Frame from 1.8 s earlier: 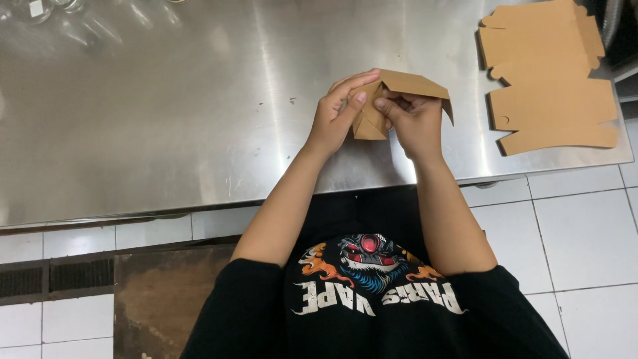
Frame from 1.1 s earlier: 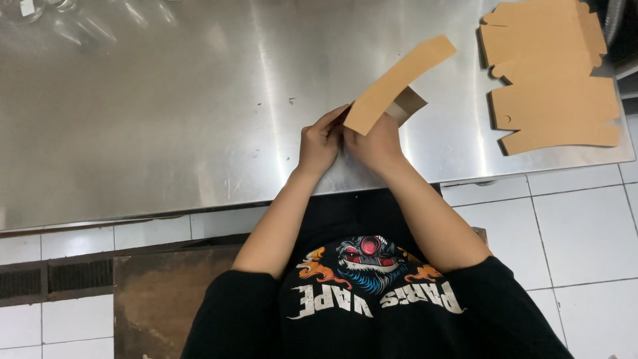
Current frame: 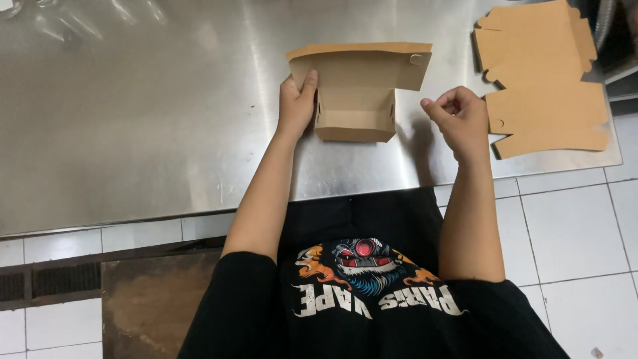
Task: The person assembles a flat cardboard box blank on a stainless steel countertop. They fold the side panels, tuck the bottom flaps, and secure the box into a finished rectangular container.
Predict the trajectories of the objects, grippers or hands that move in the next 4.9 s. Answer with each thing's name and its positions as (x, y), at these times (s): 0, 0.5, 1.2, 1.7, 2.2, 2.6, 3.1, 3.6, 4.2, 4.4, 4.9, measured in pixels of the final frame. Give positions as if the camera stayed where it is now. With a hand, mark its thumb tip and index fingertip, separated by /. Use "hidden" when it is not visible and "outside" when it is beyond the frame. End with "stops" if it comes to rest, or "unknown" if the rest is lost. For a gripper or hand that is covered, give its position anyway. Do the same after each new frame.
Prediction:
brown cardboard takeaway box: (357, 93) (366, 96) (364, 98) (362, 100) (365, 101) (382, 78) (393, 68) (401, 78) (406, 84) (406, 79) (384, 73)
left hand: (312, 67)/(321, 72) (317, 69)/(330, 61) (299, 63)/(326, 64) (309, 65)/(312, 64) (312, 61)/(318, 61) (353, 96)/(334, 60) (372, 115)/(368, 115) (365, 91)/(367, 100) (379, 106)/(378, 111) (383, 117)/(384, 127) (381, 116)/(399, 95)
right hand: (427, 104)/(438, 108) (412, 74)/(406, 91) (410, 82)/(399, 86) (409, 85)/(403, 90) (412, 85)/(404, 89) (425, 83)/(416, 74) (434, 90)/(461, 51) (440, 80)/(461, 39) (431, 84)/(479, 29) (435, 94)/(479, 41) (410, 121)/(414, 120)

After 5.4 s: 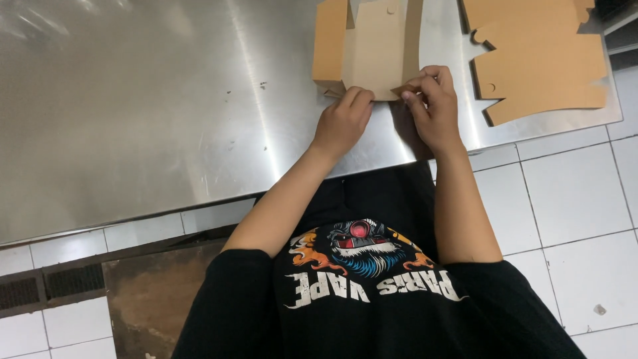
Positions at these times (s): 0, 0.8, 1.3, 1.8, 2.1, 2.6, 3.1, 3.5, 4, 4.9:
left hand: (368, 103)/(369, 98) (373, 97)/(368, 113) (373, 99)/(366, 120) (374, 99)/(367, 121) (375, 99)/(368, 121) (374, 100)/(368, 118) (374, 99)/(373, 107) (375, 99)/(373, 108) (373, 99)/(373, 106) (372, 102)/(374, 100)
right hand: (407, 89)/(406, 89) (386, 95)/(379, 92) (385, 98)/(377, 95) (384, 99)/(376, 94) (381, 99)/(373, 95) (383, 98)/(375, 97) (384, 99)/(373, 94) (386, 99)/(369, 93) (389, 103)/(372, 100) (392, 99)/(386, 97)

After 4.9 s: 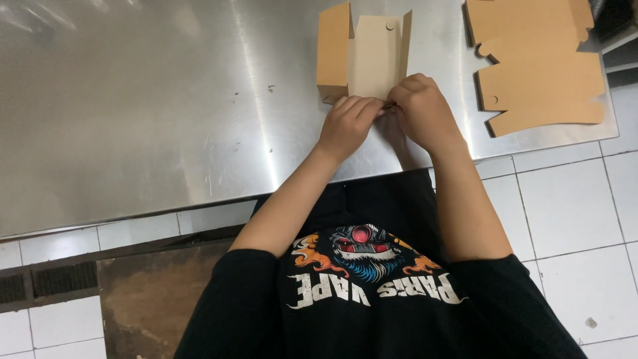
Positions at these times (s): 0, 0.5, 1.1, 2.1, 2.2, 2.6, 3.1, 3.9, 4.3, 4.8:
brown cardboard takeaway box: (363, 57) (353, 55) (355, 56) (340, 41) (339, 44) (360, 39) (359, 35) (356, 19) stops
left hand: (380, 107)/(382, 106) (372, 104)/(375, 106) (366, 112)/(368, 118) (349, 106)/(341, 102) (344, 102)/(337, 102) (339, 94)/(334, 93) (339, 96)/(339, 73) (348, 84)/(347, 88) stops
right hand: (399, 106)/(393, 104) (382, 109)/(383, 106) (380, 113)/(383, 113) (363, 112)/(354, 89) (371, 107)/(367, 79) (360, 121)/(372, 65) (375, 86)/(397, 75) (362, 82)/(363, 84) (358, 87)/(359, 90) (361, 90)/(360, 90)

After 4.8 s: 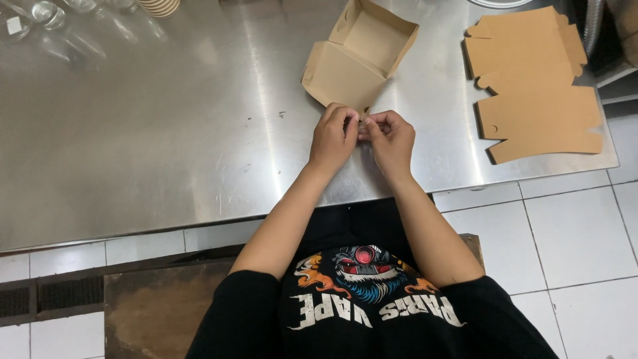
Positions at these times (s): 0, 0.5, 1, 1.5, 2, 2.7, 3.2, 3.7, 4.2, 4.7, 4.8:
brown cardboard takeaway box: (360, 58) (359, 57) (358, 73) (365, 91) (353, 90) (348, 79) (348, 89) (356, 103) (361, 95) (368, 91) (366, 92)
left hand: (355, 117)/(355, 118) (358, 118)/(361, 116) (353, 123)/(349, 125) (331, 121)/(325, 121) (323, 118)/(284, 78) (329, 111)/(320, 92) (304, 107)/(306, 87) (289, 98)/(293, 79) (326, 112)/(310, 70) (335, 110)/(315, 67) (340, 111)/(318, 67)
right hand: (366, 120)/(365, 119) (366, 121)/(362, 118) (388, 123)/(385, 115) (414, 104)/(447, 69) (382, 115)/(411, 56) (371, 126)/(381, 95) (407, 121)/(416, 99) (409, 111)/(415, 83) (391, 121)/(413, 82) (392, 122)/(420, 74) (388, 125)/(415, 79)

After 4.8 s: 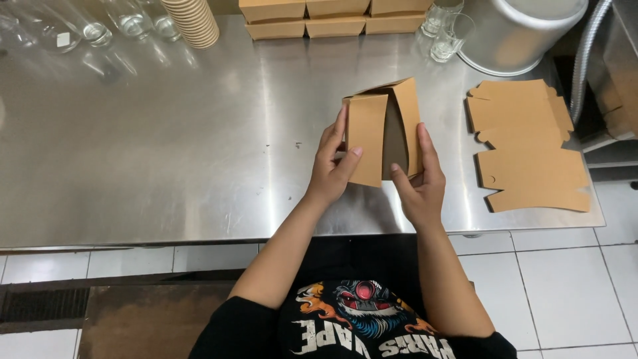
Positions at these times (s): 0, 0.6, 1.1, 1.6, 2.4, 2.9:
brown cardboard takeaway box: (382, 135) (377, 135) (370, 132) (353, 158) (355, 130) (340, 147)
left hand: (357, 148)/(341, 109) (356, 143)/(339, 108) (356, 143)/(334, 103) (349, 172)/(307, 99) (335, 157)/(323, 119) (337, 187)/(312, 121)
right hand: (398, 165)/(426, 128) (389, 171)/(409, 136) (381, 179)/(398, 136) (399, 195)/(388, 149) (374, 144)/(386, 117) (352, 180)/(368, 124)

